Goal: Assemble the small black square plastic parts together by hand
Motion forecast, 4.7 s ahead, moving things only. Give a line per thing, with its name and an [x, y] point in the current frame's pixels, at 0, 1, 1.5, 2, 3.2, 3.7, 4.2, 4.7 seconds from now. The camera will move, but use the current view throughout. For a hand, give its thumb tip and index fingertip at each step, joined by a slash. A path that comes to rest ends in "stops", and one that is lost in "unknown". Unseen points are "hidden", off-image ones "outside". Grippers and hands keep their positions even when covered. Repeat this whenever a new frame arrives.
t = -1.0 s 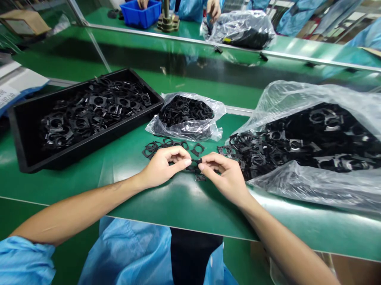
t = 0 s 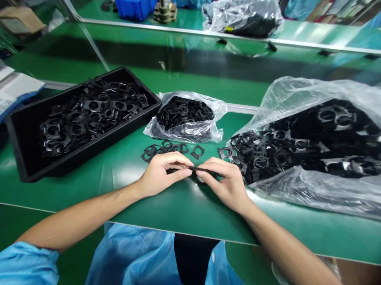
left hand: [192, 171]/[193, 168] [192, 172]/[194, 167] [188, 169]/[192, 169] [190, 172]/[192, 171] [191, 169]/[191, 168] [192, 161]/[191, 161] stops
right hand: [197, 170]/[194, 175] [205, 171]/[194, 166] [195, 175]/[194, 166] [198, 173]/[195, 173] [199, 171]/[201, 163] [201, 169]/[200, 162] [199, 168]/[201, 168] [201, 162]/[201, 168]

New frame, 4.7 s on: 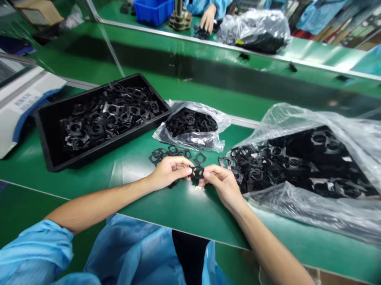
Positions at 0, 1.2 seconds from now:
black square plastic part with round hole: [198, 173] [213, 176]
left hand: [196, 171]/[194, 170] [162, 178]/[169, 175]

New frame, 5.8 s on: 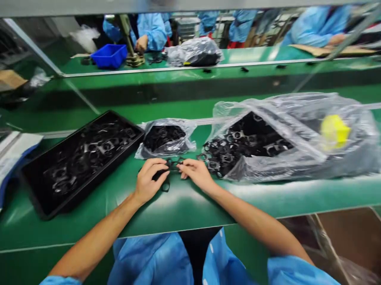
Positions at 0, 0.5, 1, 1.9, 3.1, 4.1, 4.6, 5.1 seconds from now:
black square plastic part with round hole: [174, 165] [173, 168] [173, 168] [175, 168] [175, 176] stops
left hand: [166, 168]/[166, 168] [169, 171]/[170, 171] [169, 171]/[171, 171] [169, 173]/[174, 172] [169, 178]/[174, 173] [168, 180]/[173, 177] [168, 179]/[169, 177] [168, 176]/[171, 175]
right hand: [175, 163]/[179, 169] [173, 168]/[176, 171] [173, 166]/[177, 172] [174, 166]/[176, 172] [174, 175]/[175, 178] [173, 179]/[173, 179] [174, 177]/[173, 178] [176, 176]/[173, 177]

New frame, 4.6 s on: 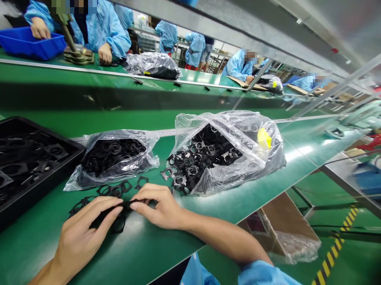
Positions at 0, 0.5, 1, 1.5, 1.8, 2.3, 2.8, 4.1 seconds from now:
black square plastic part with round hole: [127, 206] [127, 203] [126, 194] [121, 196] [122, 196] [124, 197] [128, 196] [124, 194]
left hand: [119, 209]/[122, 204] [119, 203]/[124, 201] [117, 196]/[115, 195] [115, 195]/[116, 196] [115, 195]/[116, 195] [118, 196]/[119, 198] [120, 199]/[126, 195] [119, 195]/[119, 196]
right hand: [128, 206]/[127, 206] [130, 203]/[127, 204] [127, 195]/[125, 203] [123, 197]/[124, 206] [123, 197]/[125, 207] [124, 196]/[129, 206] [126, 188]/[133, 200] [130, 192]/[126, 193]

